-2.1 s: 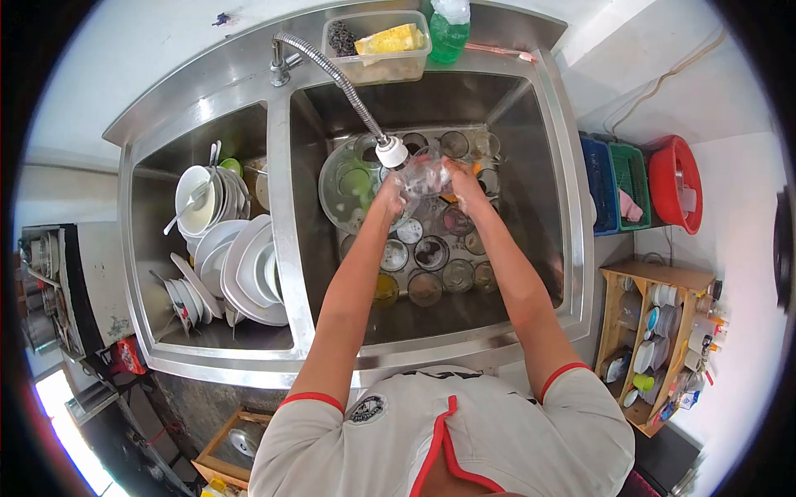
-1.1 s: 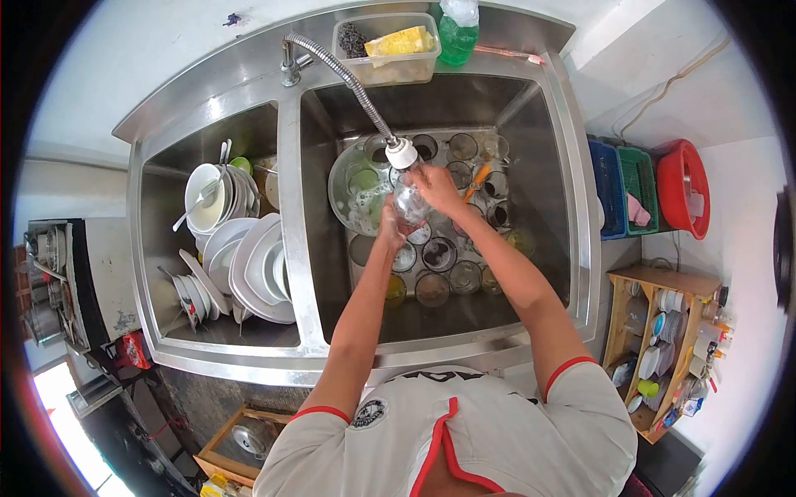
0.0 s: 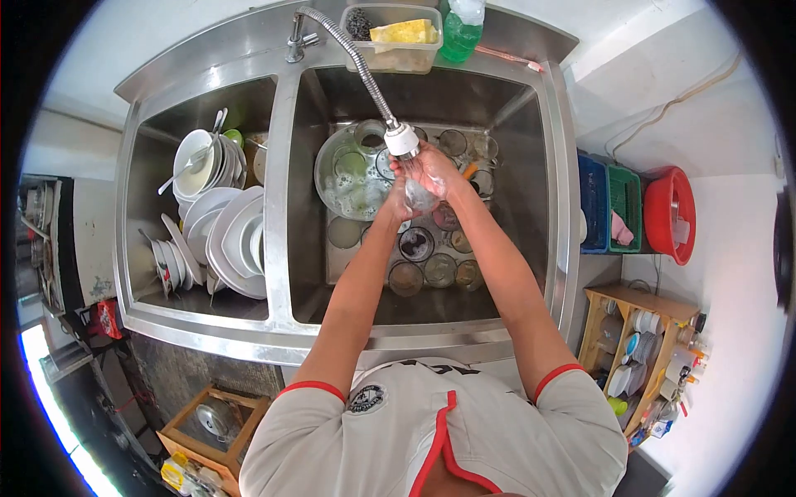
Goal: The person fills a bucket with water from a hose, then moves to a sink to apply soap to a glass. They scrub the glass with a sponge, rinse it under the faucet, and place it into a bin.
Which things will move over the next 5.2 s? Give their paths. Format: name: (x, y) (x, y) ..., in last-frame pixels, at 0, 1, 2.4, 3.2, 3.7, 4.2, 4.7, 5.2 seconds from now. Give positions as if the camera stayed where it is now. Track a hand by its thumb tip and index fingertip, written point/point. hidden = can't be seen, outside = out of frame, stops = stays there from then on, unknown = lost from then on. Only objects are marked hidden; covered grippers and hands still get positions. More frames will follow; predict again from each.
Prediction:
short clear glass: (422, 193) hidden (399, 167) (418, 164) (392, 178) (390, 189) (395, 176) (394, 166)
left hand: (403, 163)/(430, 170) (414, 157)/(432, 160) (379, 151)/(390, 149) (400, 144)/(415, 145) (365, 169)/(389, 162) (367, 171)/(380, 167) (375, 169)/(392, 162) (367, 155)/(386, 149)
right hand: (404, 149)/(392, 143) (417, 112)/(407, 105) (413, 169)/(404, 169) (422, 182)/(421, 180) (400, 183)/(393, 179) (398, 195)/(384, 186) (402, 177)/(400, 178) (410, 145)/(406, 151)

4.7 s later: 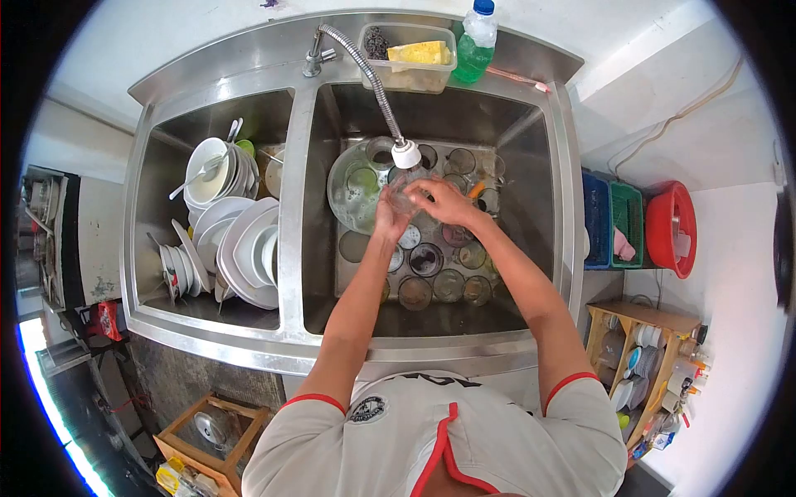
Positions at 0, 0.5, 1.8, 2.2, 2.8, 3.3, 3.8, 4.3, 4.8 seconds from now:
short clear glass: (407, 193) (405, 183) (410, 191) (400, 229) (485, 214) (591, 201) (579, 197) (630, 220) hidden
left hand: (388, 185)/(404, 179) (381, 171)/(399, 166) (400, 189)/(415, 188) (405, 217)/(420, 234) (500, 241)/(513, 242) (461, 242)/(457, 251) (430, 248)/(425, 245) (403, 206)/(392, 183) (415, 195)/(388, 173)
right hand: (415, 194)/(413, 194) (422, 163)/(418, 168) (435, 189)/(428, 192) (416, 223)/(424, 213) (539, 228)/(526, 206) (601, 199)/(595, 197) (578, 189)/(594, 191) (672, 318)/(688, 311) (581, 373)/(569, 375)

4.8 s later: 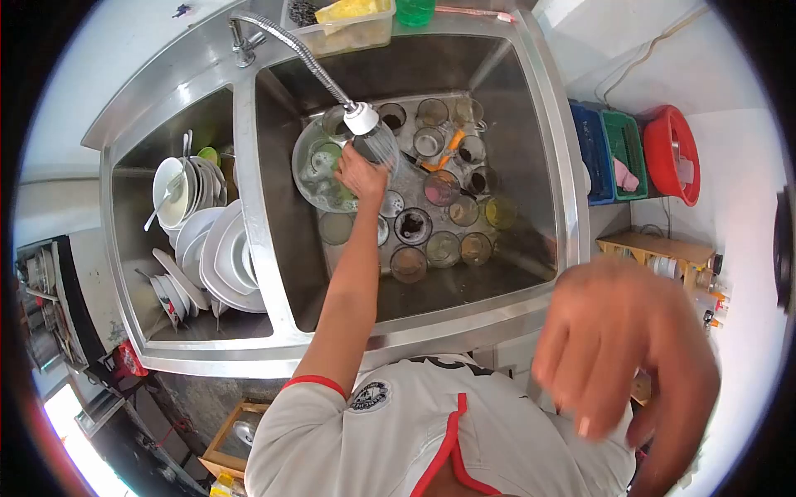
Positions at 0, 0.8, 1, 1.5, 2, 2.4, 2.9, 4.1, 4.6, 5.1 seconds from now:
tall clear glass: (372, 149) (370, 150) (370, 148) (358, 153) (328, 153) (349, 151) (372, 184) (374, 237) (386, 215) (371, 211)
yellow sponge: (351, 10) (343, 15) (349, 10) (337, 12) (341, 12) (340, 12) (341, 8) (400, 207) (399, 219) (370, 219)
left hand: (386, 159)/(351, 143) (394, 152)/(352, 144) (392, 152)/(349, 144) (382, 154)/(341, 144) (349, 147)/(319, 146) (339, 142)/(322, 141) (333, 149)/(358, 152) (385, 206)/(399, 203) (358, 184)/(380, 193) (345, 174)/(351, 178)
right hand: (595, 390)/(575, 409) (352, 23)/(339, 8) (353, 10)/outside (324, 39)/(346, 28) (347, 31)/(353, 29) (339, 34)/(351, 33) (326, 18)/(336, 25) (399, 208)/(385, 197) (405, 223)/(388, 209) (392, 261)/(367, 224)

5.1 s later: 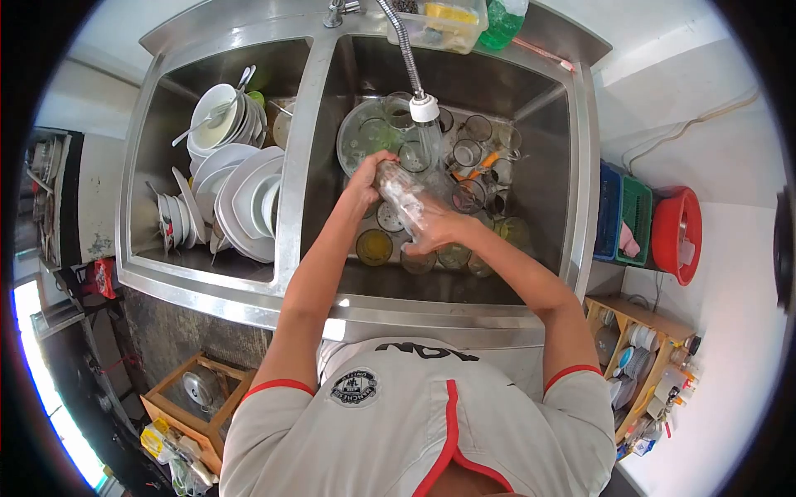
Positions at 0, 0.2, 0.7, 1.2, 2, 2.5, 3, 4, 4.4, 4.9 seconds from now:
tall clear glass: (403, 195) (398, 191) (387, 178) (391, 174) (397, 177) (399, 185) (401, 188) (390, 177) (392, 177) (426, 203)
yellow sponge: (405, 199) (379, 179) (377, 166) (384, 173) (404, 185) (400, 185) (392, 177) (379, 169) (402, 181) (485, 162)
left hand: (391, 154)/(395, 160) (377, 152)/(382, 157) (370, 142)/(376, 144) (367, 135)/(370, 137) (376, 139)/(388, 147) (373, 144)/(382, 147) (381, 150)/(387, 153) (371, 144)/(390, 145) (360, 148)/(379, 138) (416, 183)/(443, 196)
right hand: (414, 243)/(400, 203) (423, 226)/(410, 208) (383, 187)/(376, 181) (402, 182)/(388, 167) (407, 188)/(397, 169) (400, 206)/(401, 182) (400, 203)/(395, 195) (397, 171)/(382, 160) (408, 178)/(399, 169) (462, 155)/(467, 161)

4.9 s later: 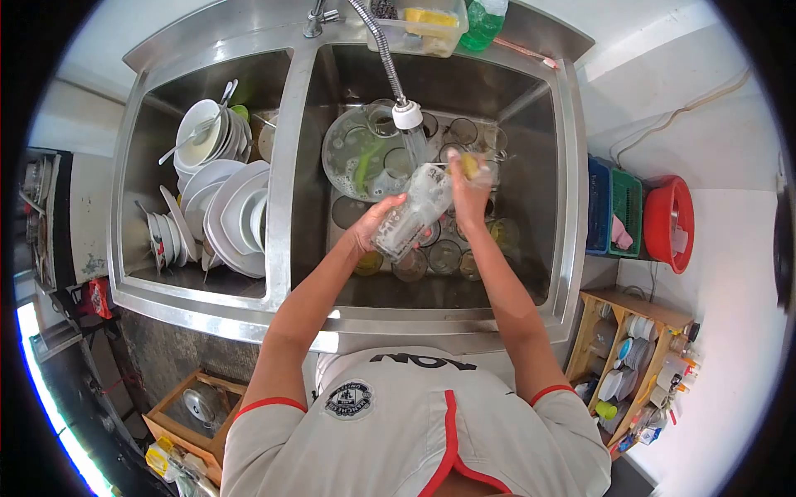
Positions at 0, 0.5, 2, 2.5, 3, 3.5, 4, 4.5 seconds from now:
tall clear glass: (413, 211) (423, 216) (408, 215) (406, 204) (417, 222) (408, 215) (394, 200) (398, 200)
yellow sponge: (470, 166) (450, 183) (435, 194) (411, 227) (445, 170) (450, 165) (400, 240) (410, 233)
left hand: (402, 191)/(430, 203) (405, 186)/(425, 203) (391, 181)/(419, 194) (389, 181)/(418, 190) (404, 184)/(433, 203) (397, 180)/(437, 205) (388, 176)/(410, 187) (392, 185)/(410, 192)
right hand: (447, 160)/(452, 166) (431, 188)/(434, 179) (424, 193)/(428, 179) (397, 220)/(400, 195) (421, 175)/(430, 163) (424, 165)/(431, 159) (390, 238)/(382, 230) (402, 223)/(399, 214)

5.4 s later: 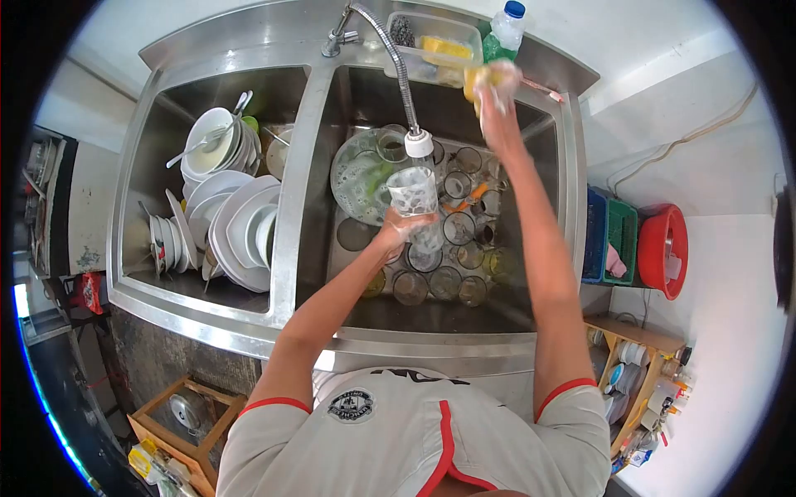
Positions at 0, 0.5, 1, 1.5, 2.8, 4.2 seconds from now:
tall clear glass: (417, 209) (427, 194) (415, 208) (411, 221) (389, 220) (407, 208)
yellow sponge: (483, 82) (458, 44) stops
left hand: (436, 221)/(430, 201) (443, 201)/(436, 193) (431, 207)/(428, 201) (422, 240)/(419, 221) (400, 229)/(394, 222) (417, 190)/(420, 192)
right hand: (471, 90)/(479, 72) (457, 111)/(455, 105) (423, 167)/(421, 161) (413, 176)/(406, 178) (370, 167)/(367, 171) (379, 187)/(397, 172)

